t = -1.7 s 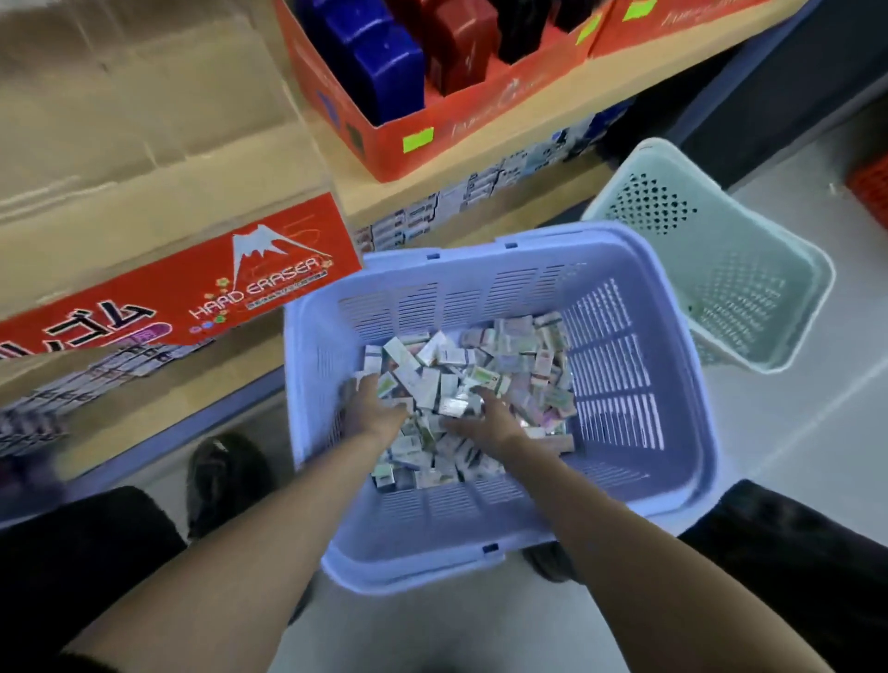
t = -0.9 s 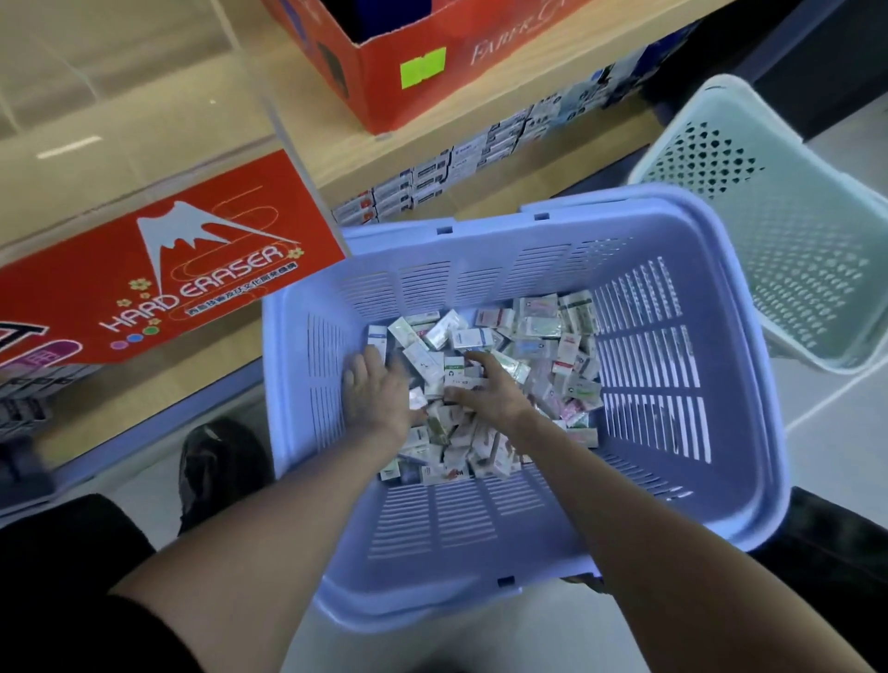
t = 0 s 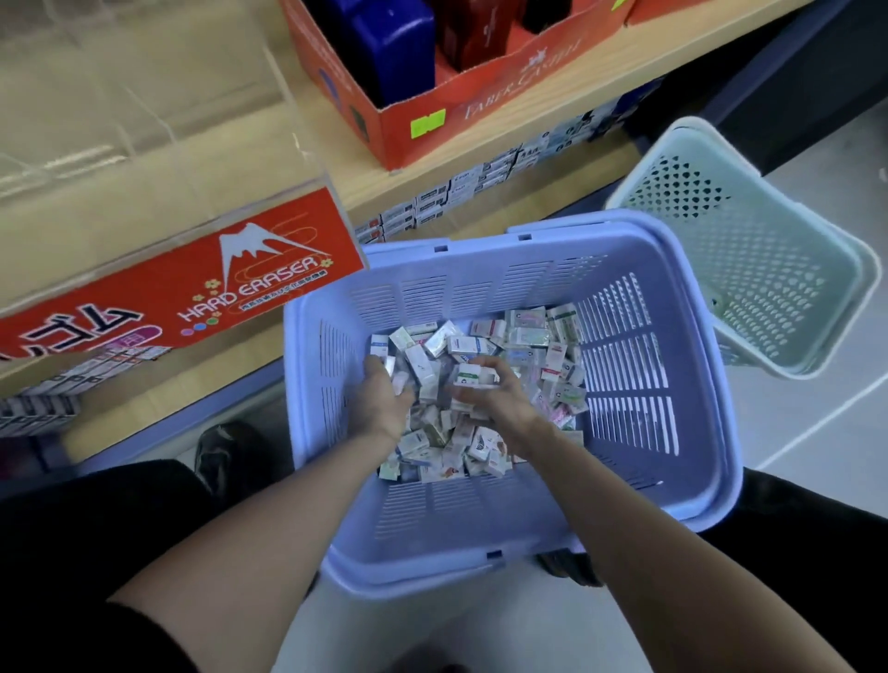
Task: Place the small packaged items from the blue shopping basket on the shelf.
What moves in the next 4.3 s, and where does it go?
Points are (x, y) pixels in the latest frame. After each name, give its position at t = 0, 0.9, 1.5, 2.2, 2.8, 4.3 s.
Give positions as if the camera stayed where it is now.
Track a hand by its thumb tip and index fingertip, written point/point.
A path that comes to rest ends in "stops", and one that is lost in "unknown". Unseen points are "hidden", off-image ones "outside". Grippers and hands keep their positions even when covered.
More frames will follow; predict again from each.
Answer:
white eraser with brown picture: hidden (438, 293) (272, 278) (191, 179) outside outside
white eraser with green band: hidden (371, 373) (18, 223) outside outside outside
white eraser with green band: hidden (577, 416) (587, 356) (442, 350) outside outside
left hand: (404, 384)/(386, 373) (444, 358)/(459, 285) unknown
right hand: (451, 398)/(465, 369) (498, 388)/(509, 301) (444, 236)/(384, 184) (285, 214)/(282, 201) outside unknown

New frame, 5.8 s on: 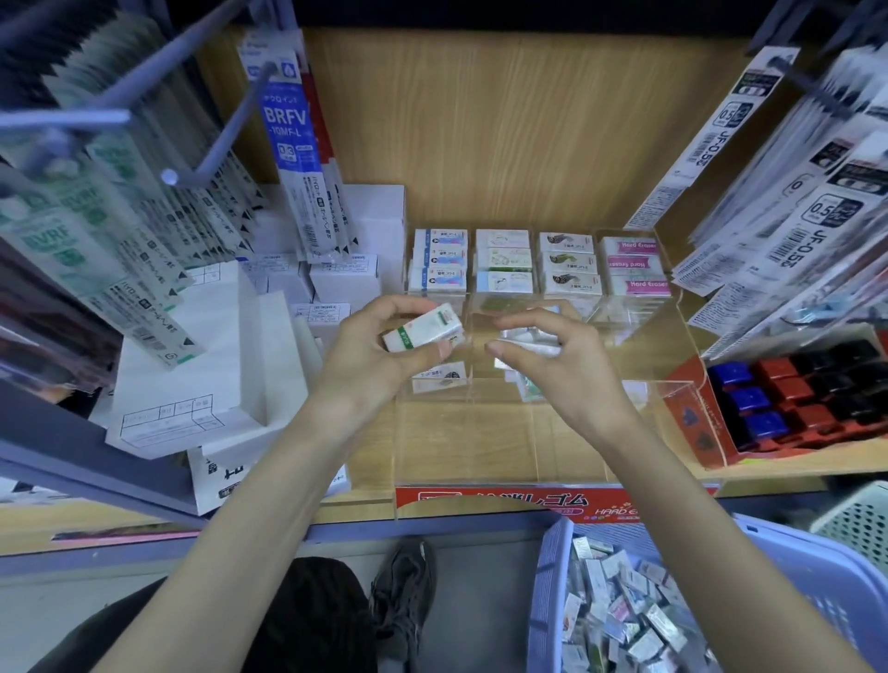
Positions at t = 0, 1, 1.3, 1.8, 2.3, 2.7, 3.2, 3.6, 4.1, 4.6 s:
white eraser with brown picture: hidden hidden hidden (550, 372) (533, 344) (526, 332) (472, 305) (452, 339) stops
white eraser with green band: (423, 329) (490, 357) (506, 326) hidden hidden hidden (502, 382) stops
white eraser with green band: (530, 384) hidden hidden (553, 412) (525, 385) (490, 381) (393, 365) (384, 357) (430, 353) (459, 353)
white wrapped eraser: hidden hidden hidden (594, 352) (569, 346) (498, 342) (418, 337) (407, 327) (507, 340) (579, 351)
white wrapped eraser: hidden hidden hidden (556, 343) (532, 318) (466, 311) (387, 303) (380, 294) (456, 302) (493, 307)
left hand: (449, 344)/(439, 303) (498, 378)/(502, 324) (478, 346)/(454, 310) (577, 397)/(560, 339) (539, 363)/(527, 322) (538, 366)/(515, 348) (421, 337)/(408, 314) (412, 328)/(401, 306) (465, 316)/(469, 308) (510, 350)/(498, 303)
right hand: (484, 346)/(487, 330) (517, 375)/(515, 332) (525, 333)/(538, 280) (561, 356)/(564, 309) (551, 373)/(550, 302) (532, 350)/(503, 340) (483, 306)/(479, 286) (452, 309)/(436, 304) (520, 343)/(522, 296) (581, 359)/(599, 329)

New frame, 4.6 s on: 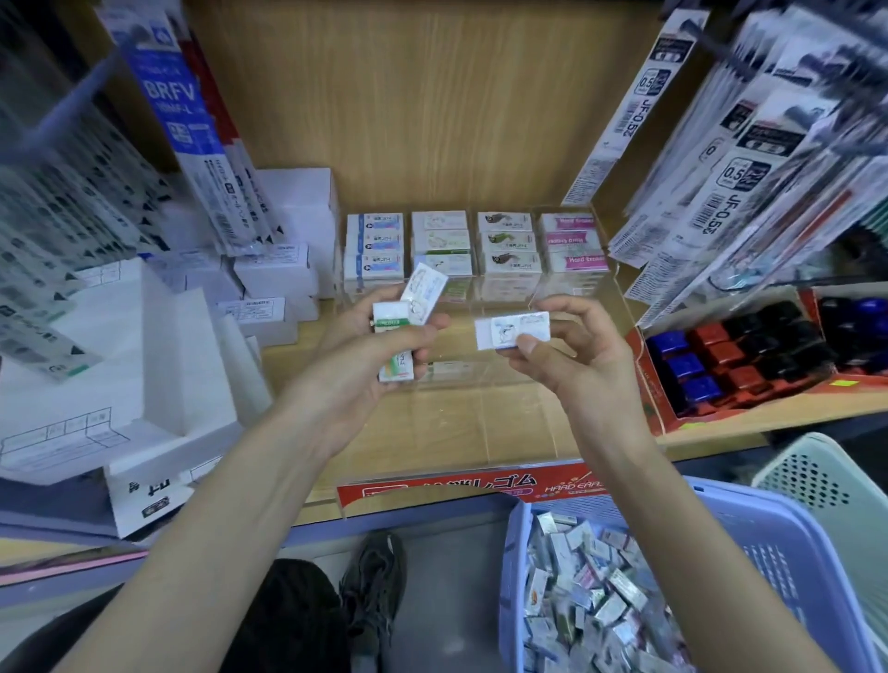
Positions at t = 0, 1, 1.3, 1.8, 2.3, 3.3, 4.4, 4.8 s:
white eraser with green band: (451, 369) (451, 369) (451, 369) (451, 369) (449, 365) (445, 357) (443, 299) (442, 320)
white eraser with green band: (393, 341) (399, 323) (402, 335) (418, 334) (455, 347) (373, 315) (370, 309) (366, 301)
white wrapped eraser: (423, 291) (456, 311) (514, 308) (498, 317) stops
left hand: (443, 334)/(431, 287) (451, 319)/(442, 298) (453, 298)/(428, 293) (423, 334)/(433, 302) (455, 345)/(474, 318) (378, 319)/(364, 284) (377, 308)/(348, 288) (371, 302)/(342, 284)
right hand: (518, 339)/(533, 306) (498, 310)/(491, 267) (524, 324)/(528, 296) (514, 330)/(516, 324) (482, 334)/(477, 335) (438, 338)/(441, 331) (438, 324)/(435, 294) (447, 331)/(449, 308)

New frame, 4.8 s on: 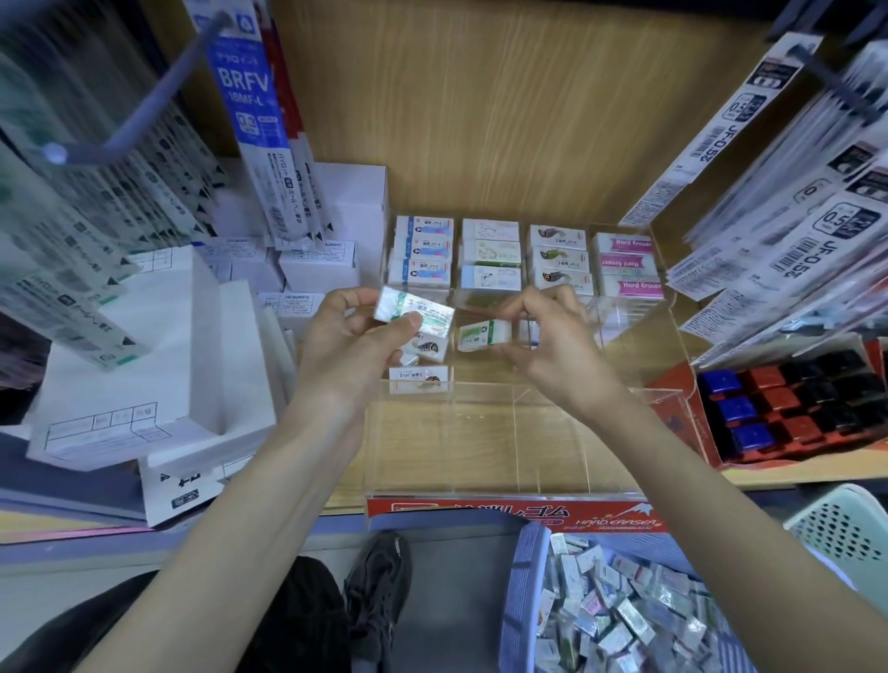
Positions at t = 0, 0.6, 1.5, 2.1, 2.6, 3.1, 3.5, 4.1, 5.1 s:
white eraser with brown picture: (427, 347) (427, 347) (427, 347) (427, 347) (405, 342) (410, 358) stops
white eraser with brown picture: (432, 331) (432, 331) (432, 331) (432, 331) (420, 330) (408, 329) stops
white eraser with green band: (415, 312) (447, 327) (479, 332) stops
left hand: (420, 313)/(392, 292) (441, 331)/(428, 314) (421, 315)/(422, 305) (378, 326)/(386, 304) (358, 320)/(368, 298) (365, 317)/(377, 302) (372, 317)/(387, 304) (641, 611)/(646, 609) (647, 604)/(662, 565)
right hand: (489, 347)/(495, 324) (452, 356)/(453, 312) (489, 340)/(493, 319) (492, 347)/(483, 351) (410, 356)/(424, 336) (475, 372)/(449, 362) (436, 330)/(412, 329) outside (665, 632)/(691, 609)

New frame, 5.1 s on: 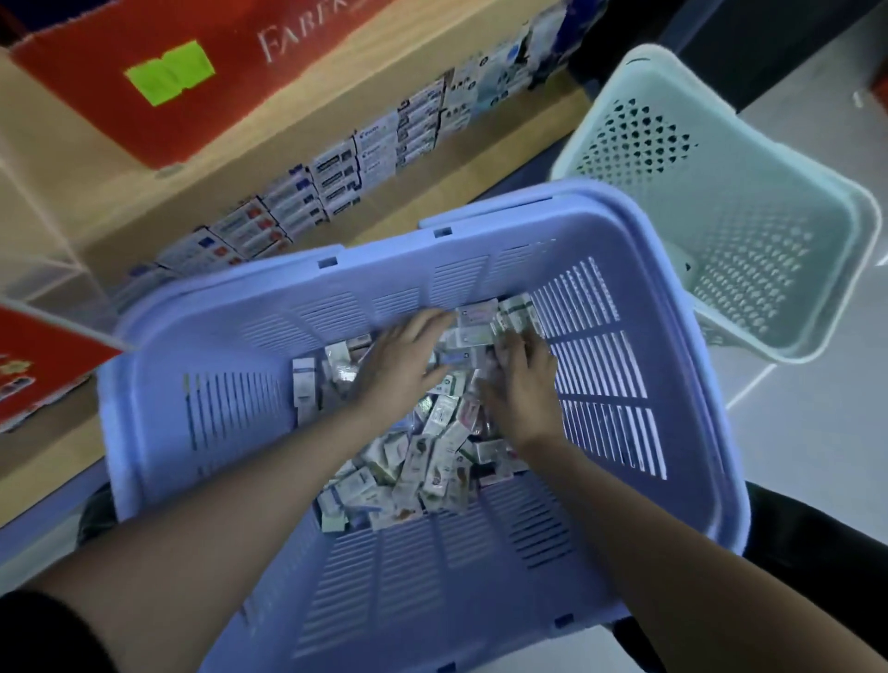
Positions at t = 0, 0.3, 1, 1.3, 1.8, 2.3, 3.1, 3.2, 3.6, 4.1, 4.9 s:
pink translucent eraser: hidden hidden hidden hidden (409, 410) hidden hidden hidden outside stops
pale translucent eraser: hidden hidden hidden hidden (465, 421) hidden hidden hidden outside hidden hidden
green translucent eraser: hidden hidden (404, 357) (347, 382) (259, 453) hidden hidden hidden hidden hidden hidden
left hand: (450, 365)/(453, 311) (484, 378)/(477, 308) (434, 355)/(414, 339) (398, 383)/(386, 371) (352, 457)/(333, 438) unknown
right hand: (487, 376)/(508, 333) (505, 395)/(511, 379) (451, 371)/(490, 363) (473, 378)/(485, 371) (392, 464)/(411, 425) unknown

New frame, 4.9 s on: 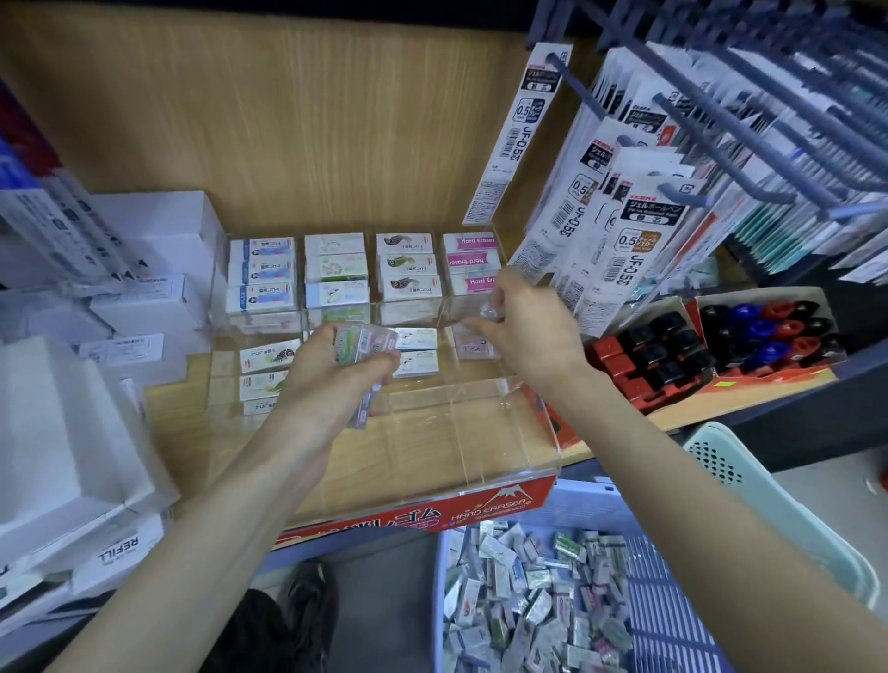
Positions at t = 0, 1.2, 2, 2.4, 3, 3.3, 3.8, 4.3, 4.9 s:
lilac translucent eraser: (383, 343) (376, 340) (420, 378) (434, 359) (477, 349) (468, 343) hidden hidden hidden
green translucent eraser: (350, 344) (343, 342) (375, 363) (384, 359) (373, 347) (380, 336) (436, 349) (482, 319) (471, 340)
blue translucent eraser: (364, 407) (359, 405) (379, 419) (386, 414) (387, 383) (399, 372) (426, 383) (416, 361) (416, 364)
left hand: (402, 348)/(387, 330) (394, 348)/(381, 326) (433, 376)/(418, 350) (437, 365)/(434, 356) (375, 331)/(392, 325) (391, 333)/(386, 319) (438, 337)/(435, 330) (406, 328)/(408, 322) (409, 336)/(404, 324)
right hand: (465, 313)/(496, 295) (476, 356)/(475, 350) (431, 360)/(424, 351) (432, 366)/(421, 327) (489, 361)/(469, 339) (478, 370)/(466, 371) (432, 370)/(437, 334) (502, 334)/(498, 302) (487, 338)/(487, 325)

